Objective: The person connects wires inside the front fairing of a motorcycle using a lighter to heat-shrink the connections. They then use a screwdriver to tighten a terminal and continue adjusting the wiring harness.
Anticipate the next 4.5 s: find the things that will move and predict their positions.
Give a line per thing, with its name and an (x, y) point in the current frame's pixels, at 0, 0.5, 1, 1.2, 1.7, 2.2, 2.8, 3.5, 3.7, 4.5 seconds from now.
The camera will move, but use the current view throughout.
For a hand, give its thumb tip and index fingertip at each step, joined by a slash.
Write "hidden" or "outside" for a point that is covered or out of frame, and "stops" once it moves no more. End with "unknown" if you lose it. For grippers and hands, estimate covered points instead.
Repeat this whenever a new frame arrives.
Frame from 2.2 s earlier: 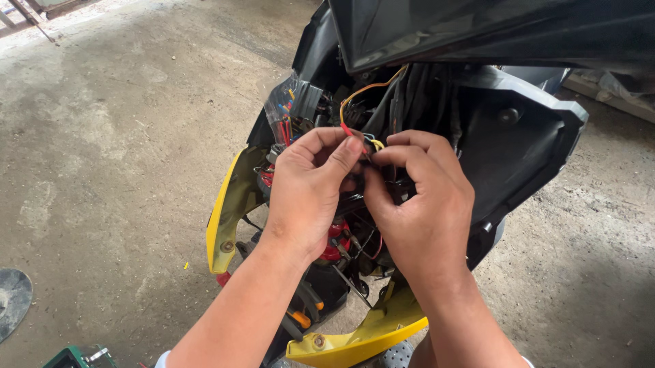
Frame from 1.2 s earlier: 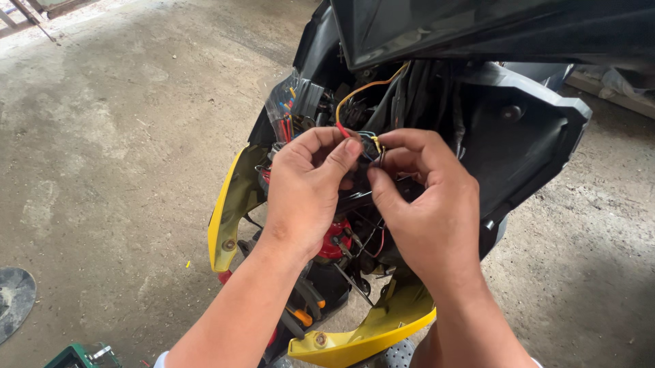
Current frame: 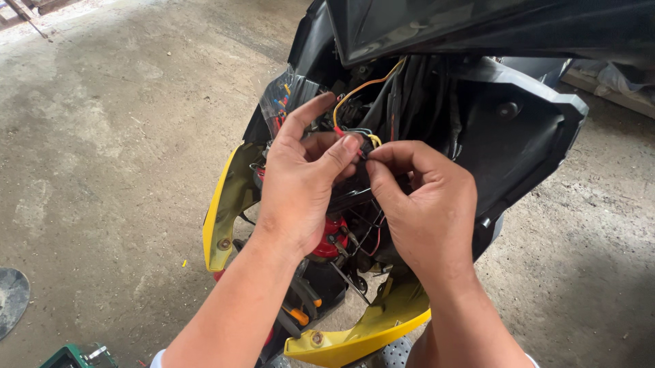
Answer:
orange and black wire with red heat-shrink sleeve: (340, 133) (340, 134) (341, 146) (348, 153) (337, 149) (333, 157) (339, 164) (339, 158) stops
black-handled cutting pliers: (297, 302) (297, 302) (297, 302) (297, 302) (297, 302) (297, 302) (297, 302) (297, 302) (248, 300) (230, 314)
left hand: (357, 139)/(332, 97) (357, 141)/(326, 98) (358, 156)/(324, 122) (357, 159)/(327, 127) (335, 157)/(316, 131) (338, 163)/(309, 136) (343, 169)/(313, 135) (281, 183)/(281, 146) (250, 205)/(256, 176) (252, 315)/(225, 286)
right hand: (373, 165)/(372, 157) (370, 164)/(372, 156) (405, 141)/(381, 124) (379, 146)/(330, 135) (352, 140)/(335, 144) (334, 156)/(321, 154) (346, 164)/(341, 152) (306, 326)/(309, 300) (266, 328)/(277, 286) (274, 345)/(278, 316)

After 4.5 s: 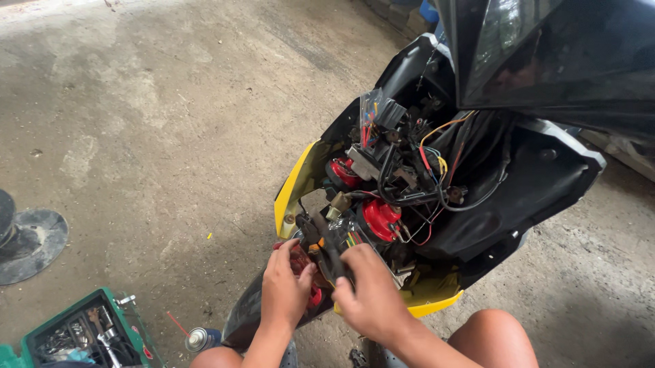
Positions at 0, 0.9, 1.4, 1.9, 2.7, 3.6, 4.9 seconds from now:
orange and black wire with red heat-shrink sleeve: (425, 158) (422, 152) (421, 156) (414, 155) (408, 147) (407, 147) (423, 160)
black-handled cutting pliers: (327, 248) (496, 244) (515, 260) (484, 189) (454, 158) (450, 154) (389, 275)
left hand: (311, 266)/(295, 240) (433, 181)/(427, 161) (437, 179)/(430, 171) (422, 171)/(407, 155) (414, 164)/(414, 159) (413, 165)/(413, 159) (345, 187)/(348, 177)
right hand: (341, 282)/(344, 264) (535, 250)/(496, 236) (540, 277)/(498, 262) (500, 213)/(487, 165) (485, 173)/(459, 128) (477, 165)/(452, 127) (407, 299)/(390, 262)

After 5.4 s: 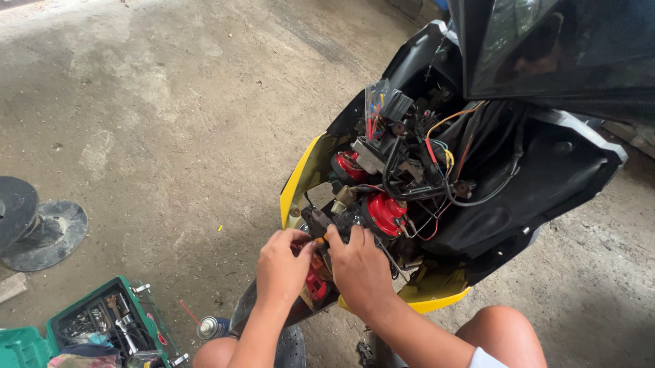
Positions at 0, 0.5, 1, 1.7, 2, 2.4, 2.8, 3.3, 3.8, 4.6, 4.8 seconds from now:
orange and black wire with red heat-shrink sleeve: (431, 152) (431, 152) (431, 152) (426, 144) stops
black-handled cutting pliers: (330, 233) (329, 230) (360, 257) hidden hidden hidden hidden hidden hidden hidden hidden
left hand: (313, 242)/(304, 239) (321, 246)/(315, 241) (392, 165)/(388, 156) (433, 136)/(432, 131) (437, 139)/(434, 129) (435, 143)/(431, 125) (436, 138)/(420, 114) (438, 145)/(414, 113) stops
right hand: (332, 253)/(333, 227) (330, 256)/(337, 226) (417, 216)/(424, 212) (442, 167)/(447, 157) (442, 164)/(445, 159) (440, 161)/(443, 158) (438, 164)/(447, 152) (444, 161)/(449, 157) (444, 162)/(450, 161) (447, 163)/(456, 154) (445, 169)/(463, 146)

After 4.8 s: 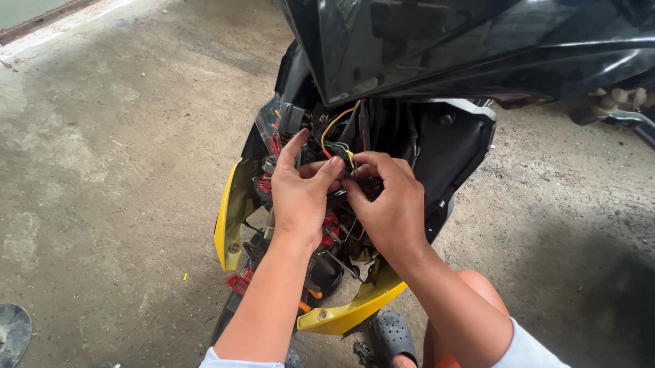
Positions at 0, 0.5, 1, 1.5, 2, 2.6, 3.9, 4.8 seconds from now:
orange and black wire with red heat-shrink sleeve: (329, 156) (327, 156) (328, 157) (324, 156) (323, 156) (328, 159) (337, 169) (339, 170)
left hand: (340, 161)/(308, 132) (338, 162)/(314, 134) (338, 165)/(313, 134) (333, 160)/(306, 133) (332, 160)/(305, 132) (335, 163)/(304, 134) (336, 166)/(304, 133) (323, 159)/(305, 138)
right hand: (349, 183)/(357, 158) (347, 177)/(355, 170) (350, 177)/(355, 165) (348, 179)/(357, 171) (348, 178)/(354, 165) (346, 176)/(351, 167) (349, 186)/(364, 173) (362, 171)/(364, 159)

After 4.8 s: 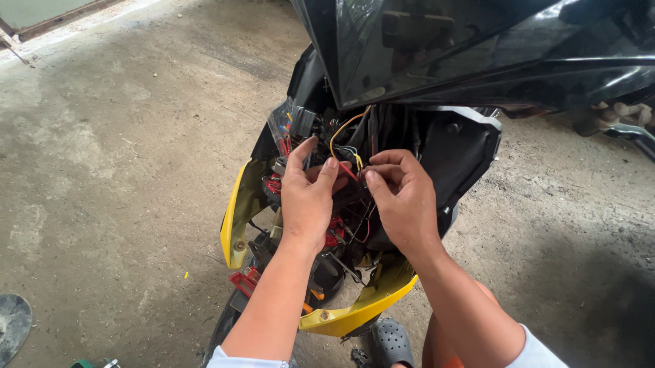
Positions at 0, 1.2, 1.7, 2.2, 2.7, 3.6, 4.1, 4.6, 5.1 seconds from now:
orange and black wire with red heat-shrink sleeve: (348, 172) (342, 183) (342, 183) (342, 183) (342, 183) (335, 176) (309, 164) (329, 175) (341, 177)
orange-red disposable lighter: hidden (248, 291) (254, 298) (249, 307) (336, 252) (412, 242) (390, 187) (340, 252) (330, 247)
left hand: (333, 160)/(316, 139) (247, 314)/(232, 295) (264, 312)/(243, 270) (263, 323)/(238, 281) (316, 276)/(286, 224) (355, 191)/(350, 193) (319, 178)/(317, 170) (329, 209)/(332, 200) (310, 175)/(323, 145)
right hand: (370, 173)/(373, 162) (288, 304)/(288, 285) (297, 316)/(295, 290) (288, 310)/(290, 289) (355, 259)/(346, 243) (424, 236)/(430, 223) (396, 186)/(383, 176) (348, 233)/(325, 239) (337, 226)/(319, 230)

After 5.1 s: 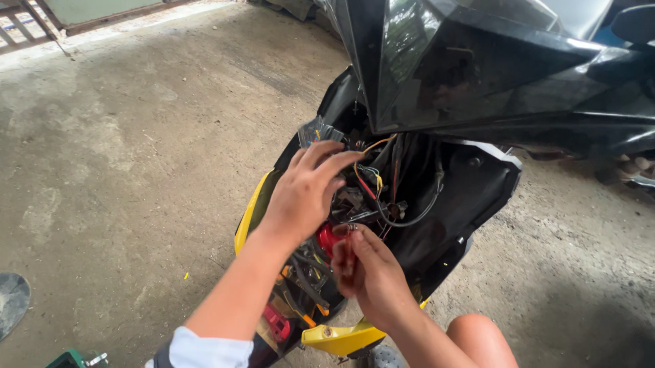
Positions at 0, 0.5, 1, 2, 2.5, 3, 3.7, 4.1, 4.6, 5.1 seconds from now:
orange and black wire with red heat-shrink sleeve: (367, 189) (352, 184) (332, 131) (341, 147) (340, 153) (340, 151) (340, 153) (338, 152) (343, 146) (339, 145)
orange-red disposable lighter: (348, 256) (327, 234) (310, 228) (314, 178) (314, 196) (317, 184) (316, 182) (313, 180) (306, 183) (307, 180)
left hand: (339, 184)/(356, 157) (340, 177)/(343, 168) (319, 121)/(323, 115) (328, 136)/(332, 134) (331, 142)/(331, 138) (332, 140)/(330, 138) (332, 139)/(331, 141) (328, 140)/(331, 140) (329, 130)/(335, 126) (325, 129)/(337, 124)
right hand: (357, 236)/(338, 238) (354, 216)/(316, 217) (354, 214)/(321, 207) (350, 180)/(317, 173) (339, 196)/(318, 185) (342, 185)/(319, 175) (340, 184)/(317, 171) (339, 184)/(316, 168) (341, 185)/(312, 176) (338, 178)/(309, 172)

